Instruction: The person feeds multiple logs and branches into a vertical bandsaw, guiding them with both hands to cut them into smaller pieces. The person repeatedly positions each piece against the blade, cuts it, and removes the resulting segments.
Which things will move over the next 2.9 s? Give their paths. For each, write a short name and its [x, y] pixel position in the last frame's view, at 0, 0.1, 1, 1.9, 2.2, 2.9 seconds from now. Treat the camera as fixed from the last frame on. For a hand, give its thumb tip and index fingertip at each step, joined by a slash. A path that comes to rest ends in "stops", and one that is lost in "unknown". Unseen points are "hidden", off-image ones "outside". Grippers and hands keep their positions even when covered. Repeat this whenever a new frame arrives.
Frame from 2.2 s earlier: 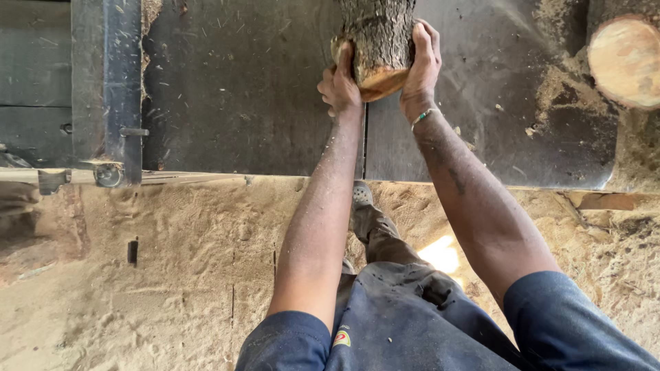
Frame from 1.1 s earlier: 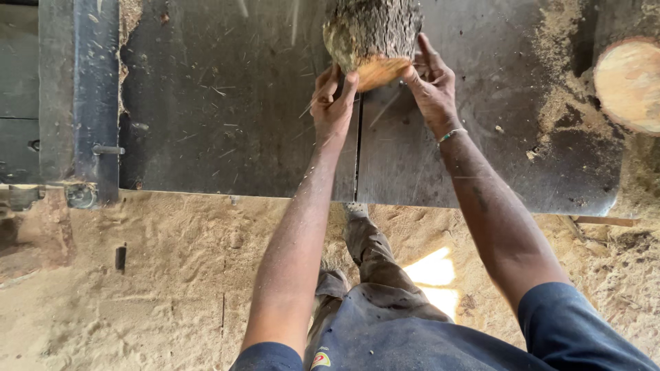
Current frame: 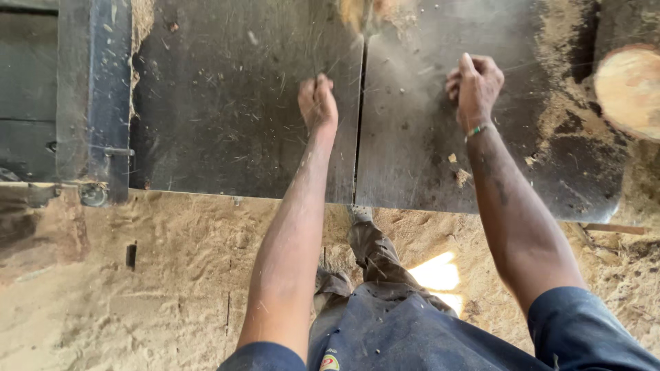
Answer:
knotted half log: hidden hidden [498, 109] [350, 213] [363, 182] [373, 129]
left hand: [321, 76]/[327, 85] [320, 96]/[325, 104] [371, 200]/[367, 203] [319, 322]/[354, 309] [331, 275]/[353, 259] [353, 182]/[336, 177]
right hand: [466, 55]/[463, 57] [474, 77]/[469, 78] [475, 101]/[526, 54] [326, 350]/[332, 326] [340, 285]/[349, 258] [346, 188]/[358, 167]

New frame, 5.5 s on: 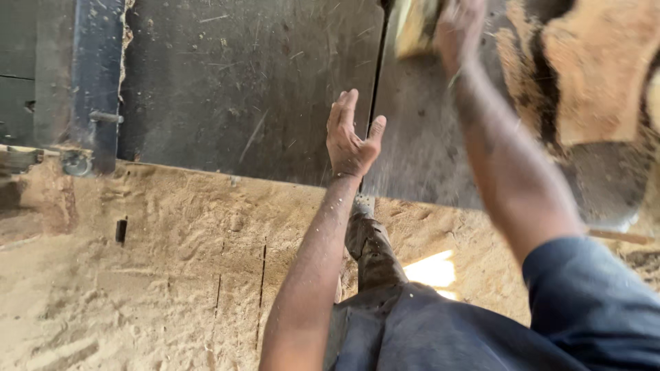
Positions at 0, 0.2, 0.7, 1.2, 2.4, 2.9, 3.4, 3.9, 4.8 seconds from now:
knotted half log: [418, 26] [396, 86] [359, 169] [374, 105] [367, 57] hidden hidden hidden hidden
wide half log with knob: [600, 70] [600, 70] [600, 70] [600, 70] [561, 89] [465, 128] [375, 223] [365, 195] [380, 132]
left hand: [381, 119]/[353, 93] [380, 158]/[348, 133] [336, 241]/[323, 217] [367, 156]/[344, 149] [384, 223]/[381, 217] [459, 220]/[411, 184] [350, 317]/[381, 310] [347, 288]/[342, 253] [381, 216]/[352, 193]
right hand: [445, 16]/[447, 4] [413, 126]/[415, 108] [357, 240]/[363, 221] [381, 154]/[388, 140] [564, 112]/[583, 100] [432, 225]/[468, 208] outside/[402, 330] [365, 302]/[401, 272] [388, 218]/[412, 191]

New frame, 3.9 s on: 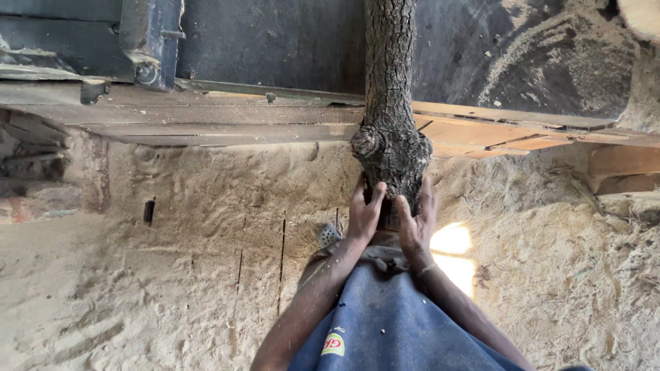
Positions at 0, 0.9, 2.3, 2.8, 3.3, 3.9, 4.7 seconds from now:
wide half log with knob: [391, 113] [401, 60] [405, 20] hidden hidden [397, 73] [385, 53]
left hand: [382, 188]/[373, 172] [407, 125]/[380, 111] [394, 30]/[376, 23] [386, 43]/[373, 37] [383, 59]/[368, 50] [384, 127]/[357, 117] [385, 92]/[361, 89]
right hand: [399, 200]/[429, 177] [414, 123]/[433, 101] outside unknown

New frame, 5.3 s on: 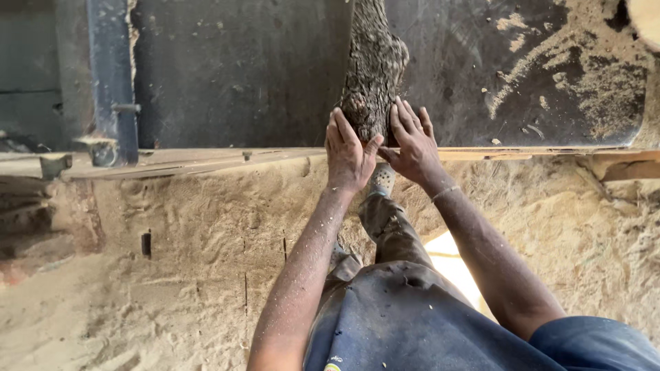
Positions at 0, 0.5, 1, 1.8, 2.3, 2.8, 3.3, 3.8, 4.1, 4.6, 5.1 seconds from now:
wide half log with knob: [371, 70] [369, 24] outside hidden hidden hidden hidden hidden hidden hidden hidden
log with slanted cut end: [646, 21] [646, 21] [654, 18] [455, 65] [377, 75] [370, 43] [373, 42] [375, 50] [373, 38] [369, 17] outside
left hand: [380, 134]/[334, 107] [379, 75]/[332, 43] [355, 109]/[345, 97] [404, 149]/[352, 114] [407, 152]/[337, 142] [403, 99]/[332, 98] [400, 77]/[332, 76] [411, 146]/[370, 110] [419, 143]/[370, 97] [418, 110]/[366, 62] [412, 52]/[362, 19]
right hand: [377, 146]/[396, 103] [389, 88]/[415, 42] [631, 27]/outside [402, 150]/[445, 123] [390, 185]/[410, 144] [382, 142]/[401, 105] [386, 125]/[403, 88] [395, 124]/[400, 118] [390, 109]/[401, 107] [384, 73]/[401, 77] [383, 46]/[395, 34]

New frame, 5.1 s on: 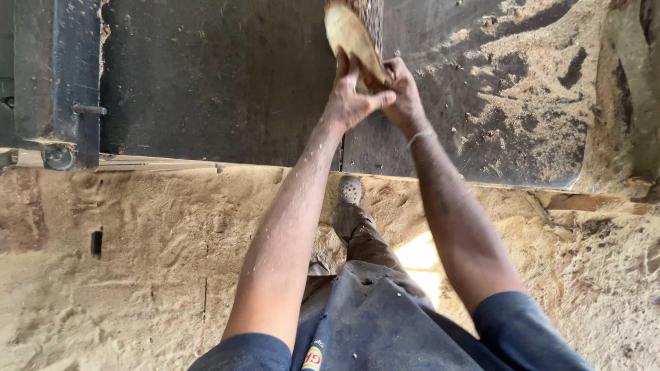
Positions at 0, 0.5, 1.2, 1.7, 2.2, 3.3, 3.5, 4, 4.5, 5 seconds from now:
log with slanted cut end: [356, 36] [369, 19] [369, 19] hidden hidden hidden hidden hidden hidden hidden
half log with slanted tip: hidden hidden hidden [516, 76] [362, 176] [362, 87] [362, 77] [356, 60] [358, 38] hidden
long half log: hidden hidden hidden [620, 99] [620, 99] [620, 99] [620, 99] [620, 99] [620, 99] [627, 130]
left hand: [392, 97]/[347, 53] [367, 129]/[353, 103] [360, 146]/[356, 127] [368, 159]/[358, 133] [349, 260]/[337, 227] [348, 153]/[331, 132] [350, 138]/[332, 120] [348, 98]/[328, 83] [339, 71]/[313, 76] [339, 152]/[333, 145]
right hand: [364, 84]/[378, 74] [377, 101]/[388, 81] [521, 87]/[536, 80] [487, 86]/[552, 73] [345, 236]/[376, 208] [348, 159]/[378, 130] [349, 146]/[379, 117] [349, 104]/[378, 76] [372, 81]/[388, 56] [602, 119]/[653, 79]

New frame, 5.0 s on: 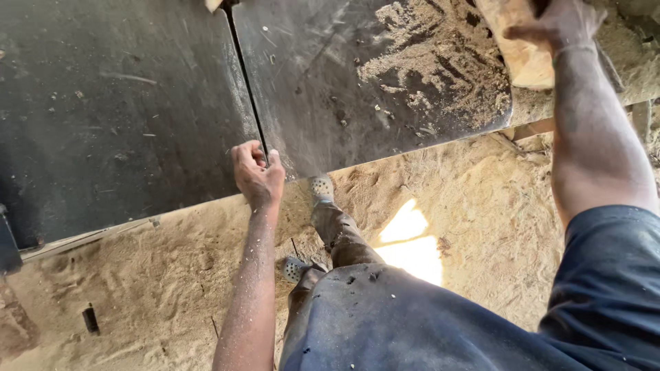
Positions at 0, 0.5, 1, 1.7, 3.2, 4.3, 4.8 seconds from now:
long half log: [521, 41] [392, 91] [262, 175] [251, 119] [223, 10] hidden hidden
thin branch: hidden hidden hidden hidden hidden [530, 83] [348, 158]
left hand: [270, 154]/[262, 149] [331, 190]/[326, 183] [281, 230]/[298, 214] [293, 171]/[273, 173] [238, 152]/[234, 148] [364, 212]/[356, 210] [369, 273]/[364, 231]
right hand: [503, 39]/outside [372, 110]/[405, 73] [286, 221]/[291, 173] [317, 173]/[317, 161] [432, 102]/[433, 87] [512, 101]/[516, 88] [341, 234]/[342, 216]

